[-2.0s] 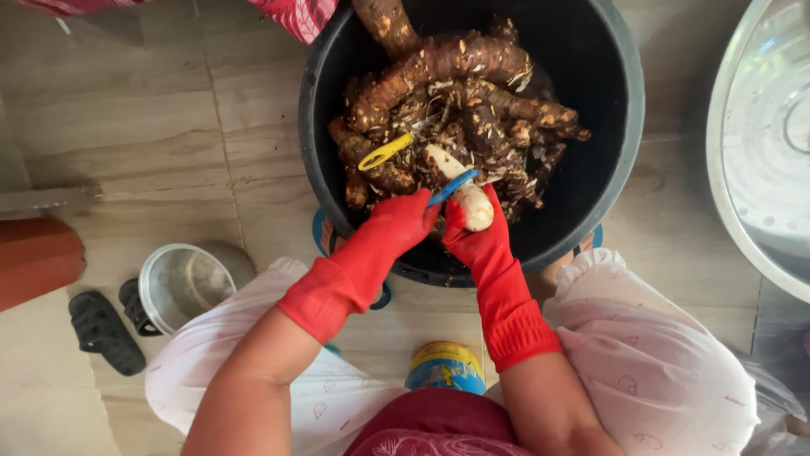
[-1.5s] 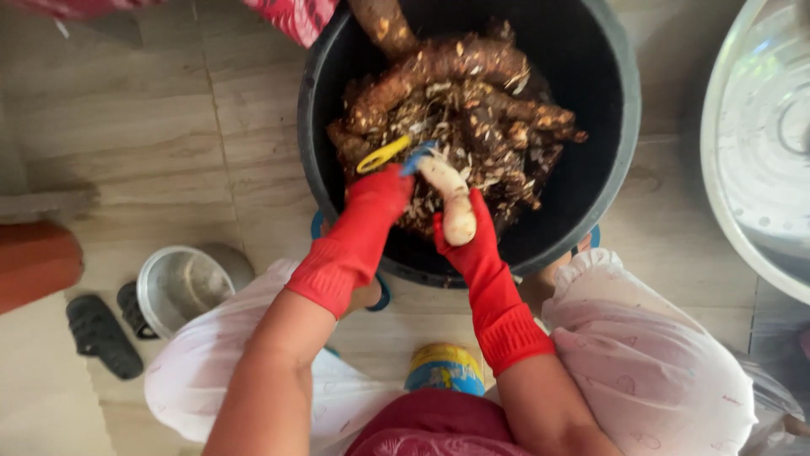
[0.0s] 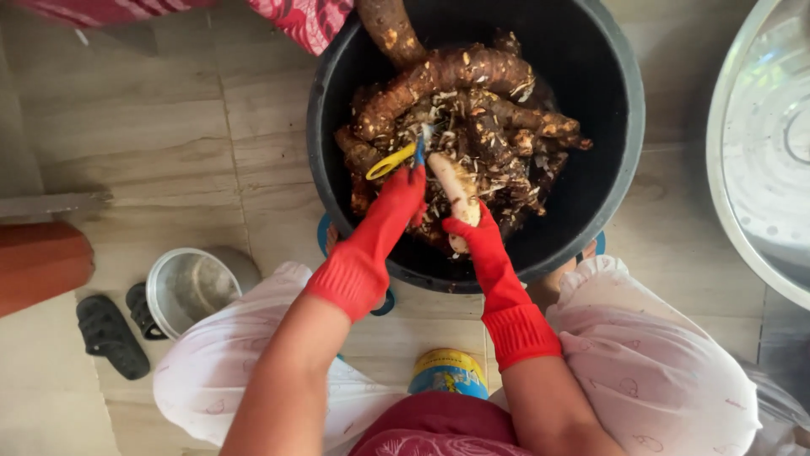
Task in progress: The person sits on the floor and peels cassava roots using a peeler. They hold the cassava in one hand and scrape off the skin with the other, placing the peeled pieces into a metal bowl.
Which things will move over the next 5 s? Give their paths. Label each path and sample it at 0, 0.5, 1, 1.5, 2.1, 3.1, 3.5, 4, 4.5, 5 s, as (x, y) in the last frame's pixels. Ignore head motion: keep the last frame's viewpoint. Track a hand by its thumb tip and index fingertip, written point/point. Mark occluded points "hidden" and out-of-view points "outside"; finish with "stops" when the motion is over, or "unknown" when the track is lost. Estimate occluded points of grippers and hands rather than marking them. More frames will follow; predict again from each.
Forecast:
blue peeler: (419, 156) (412, 160) (455, 189) (412, 161) (452, 186) (433, 165) (452, 191) (409, 160) (416, 162) (451, 204)
pale peeled cassava root: (456, 193) (453, 188) (455, 191) (452, 189) (455, 181) (457, 187) (455, 185) (449, 188) (434, 190) (459, 183)
left hand: (421, 168)/(421, 187) (403, 174)/(395, 173) (441, 203)/(431, 201) (409, 169)/(399, 167) (440, 210)/(424, 211) (422, 183)/(413, 179) (434, 205)/(426, 199) (406, 174)/(394, 170) (413, 181)/(399, 180) (433, 217)/(429, 204)
right hand: (442, 222)/(461, 199) (438, 221)/(465, 193) (439, 225)/(469, 192) (442, 225)/(469, 191) (462, 201)/(484, 183) (477, 190)/(473, 205) (473, 189)/(476, 200) (460, 203)/(483, 177) (422, 234)/(444, 205) (453, 218)/(468, 199)

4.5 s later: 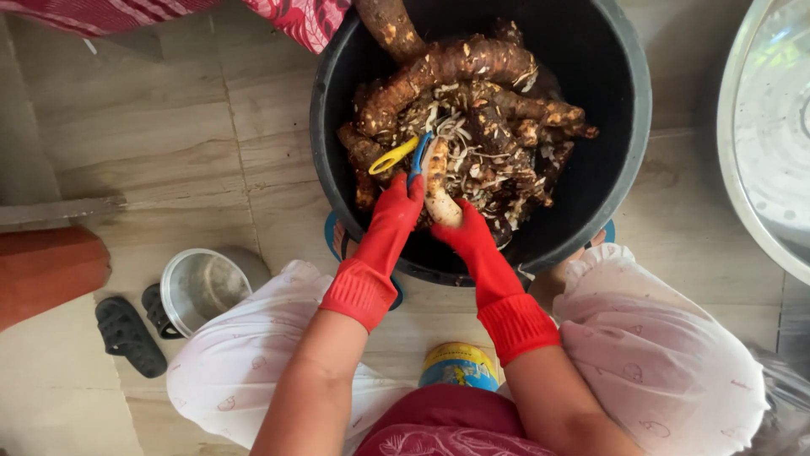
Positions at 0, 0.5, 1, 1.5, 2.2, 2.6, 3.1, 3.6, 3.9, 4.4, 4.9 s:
blue peeler: (419, 157) (455, 198) (429, 158) (434, 164) (463, 188) (461, 176) (464, 182) (454, 183) (462, 189) (461, 181) (454, 162)
pale peeled cassava root: (438, 185) (463, 177) (456, 190) (455, 198) (473, 184) (474, 182) (473, 184) (465, 184) (463, 178) stops
left hand: (417, 177)/(403, 176) (437, 211)/(432, 198) (420, 179)/(409, 181) (423, 180)/(416, 176) (448, 207)/(435, 208) (450, 193)/(438, 194) (453, 199)/(443, 201) (445, 197)/(439, 210) (455, 205)/(446, 203) (454, 202)/(437, 209) (450, 183)/(432, 183)
right hand: (427, 230)/(448, 200) (457, 212)/(472, 193) (459, 219)/(471, 194) (459, 223)/(472, 199) (481, 190)/(506, 173) (481, 189)/(506, 170) (474, 198)/(500, 171) (465, 209)/(482, 172) (470, 211)/(486, 178) (464, 209)/(482, 179) (465, 212)/(476, 187)

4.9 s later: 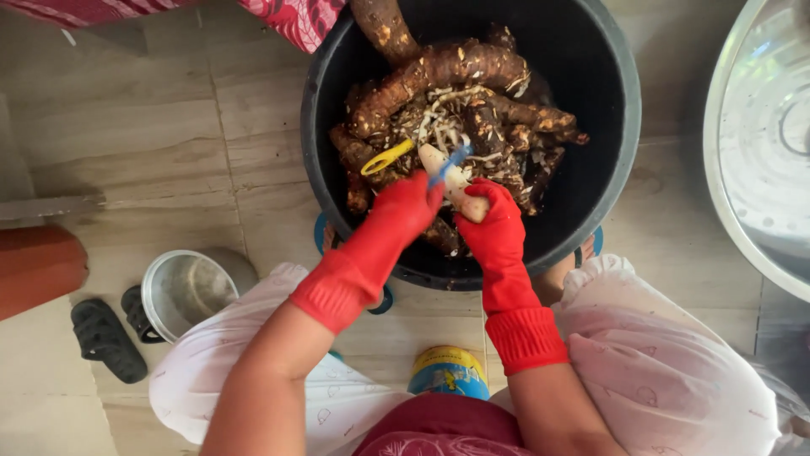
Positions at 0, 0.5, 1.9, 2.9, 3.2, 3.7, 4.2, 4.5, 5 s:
blue peeler: (448, 166) (413, 170) (431, 60) (462, 124) (441, 100) (454, 122) (459, 148) (410, 95) (392, 128)
pale peeled cassava root: (453, 184) (446, 192) (473, 212) (518, 193) (509, 207) (504, 210) (495, 221) (497, 223) (651, 179)
left hand: (444, 187)/(425, 186) (407, 186)/(395, 186) (405, 174)/(418, 133) (437, 208)/(438, 189) (422, 178)/(410, 170) (431, 186)/(421, 175) (433, 206)/(432, 179) (399, 154)/(393, 144) (389, 192)/(380, 144)
right hand: (458, 216)/(470, 191) (456, 222)/(465, 201) (491, 223)/(512, 166) (568, 180)/(524, 175) (559, 187)/(502, 202) (545, 196)/(500, 208) (524, 203)/(500, 223) (528, 196)/(490, 223) (646, 189)/(624, 187)

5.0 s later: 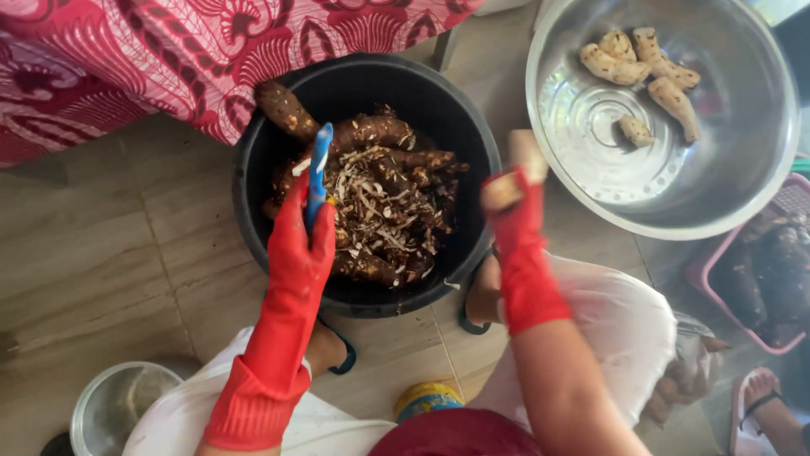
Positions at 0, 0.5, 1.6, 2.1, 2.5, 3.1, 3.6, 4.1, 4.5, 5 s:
blue peeler: (318, 171) (301, 163) (238, 163) (304, 190) (343, 237) (315, 209) (315, 230) stops
pale peeled cassava root: (519, 171) (585, 165) hidden (623, 93) stops
long brown unpeeled cassava root: (361, 132) (361, 132) (367, 150) (392, 191) (409, 224) (403, 229) (401, 238) (409, 226) (430, 232) (435, 187)
yellow-handled knife: (318, 207) (318, 207) (318, 207) (318, 207) (318, 207) (318, 207) (362, 203) (324, 214) (303, 210) (252, 213)
left hand: (323, 202)/(309, 170) (310, 198)/(292, 173) (261, 191)/(252, 174) (317, 214)/(300, 202) (343, 255)/(331, 239) (320, 233)/(304, 213) (383, 208)/(372, 205) (359, 253)/(348, 220) (345, 199)/(321, 141) (319, 163)/(329, 150)
right hand: (523, 183)/(510, 188) (581, 159)/(577, 158) (343, 161)/(349, 160) (435, 201)/(406, 213) (419, 252)/(427, 244) (439, 256)/(421, 271) (402, 278)/(411, 271) (415, 277)/(418, 268) (428, 302)/(418, 283) (408, 244)/(419, 161)

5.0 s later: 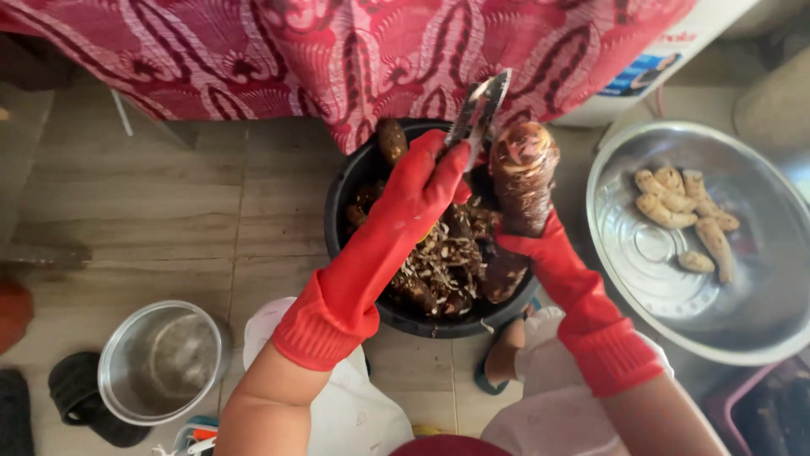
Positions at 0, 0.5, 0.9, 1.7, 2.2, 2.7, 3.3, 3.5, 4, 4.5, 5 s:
long brown unpeeled cassava root: (521, 203) (505, 191) (511, 190) (510, 185) (512, 178) (511, 172) (551, 146) (568, 145) (557, 147) (542, 148) (538, 155)
yellow-handled knife: (461, 142) (432, 146) (439, 147) (431, 150) (444, 135) (452, 128) (419, 170) (425, 189) (473, 182) (476, 176) (483, 172)
left hand: (462, 152)/(464, 150) (480, 186)/(441, 82) (492, 197)/(449, 90) (477, 193)/(439, 100) (476, 167)/(451, 102) (461, 153)/(447, 102) (415, 148)/(413, 143) (423, 163)/(423, 170) (488, 200)/(451, 134) (502, 220)/(463, 124) (502, 212)/(482, 132)
right hand: (485, 243)/(507, 188) (498, 228)/(513, 181) (500, 222)/(521, 173) (500, 215)/(520, 166) (492, 211)/(523, 163) (493, 207)/(530, 160) (510, 184)/(536, 165) (534, 165)/(544, 163) (533, 159)/(518, 167) (521, 158)/(508, 171) (516, 164)/(507, 177)

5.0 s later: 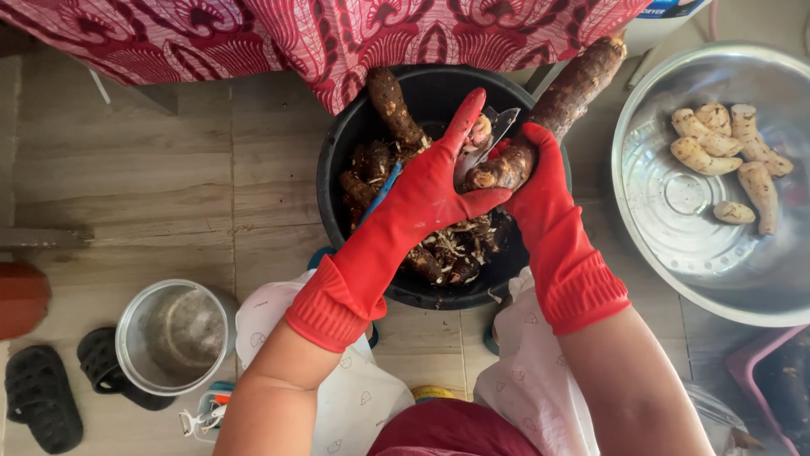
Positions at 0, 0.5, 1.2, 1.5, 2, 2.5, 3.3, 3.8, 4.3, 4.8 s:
long brown unpeeled cassava root: (552, 114) (552, 127) (563, 132) (555, 140) (549, 143) (547, 146) (535, 146) (540, 156) (537, 177) (539, 156)
yellow-handled knife: (477, 152) (485, 148) (467, 164) (474, 151) (470, 155) (431, 194) (468, 143) (463, 145) (469, 141) (433, 176)
left hand: (503, 194)/(478, 96) (507, 184)/(482, 107) (480, 164)/(438, 127) (494, 174)/(458, 102) (486, 171)/(453, 115) (442, 156)/(414, 139) (490, 182)/(475, 102) (484, 171)/(466, 106) (486, 137)/(449, 91) (438, 127)/(427, 113)
right hand: (525, 126)/(513, 143) (528, 137)/(512, 149) (535, 135)/(530, 159) (538, 153)/(537, 176) (533, 155)/(521, 173) (519, 137)/(514, 158) (510, 140)/(495, 155) (519, 151)/(507, 170) (528, 158)/(505, 175) (521, 144)/(504, 152)

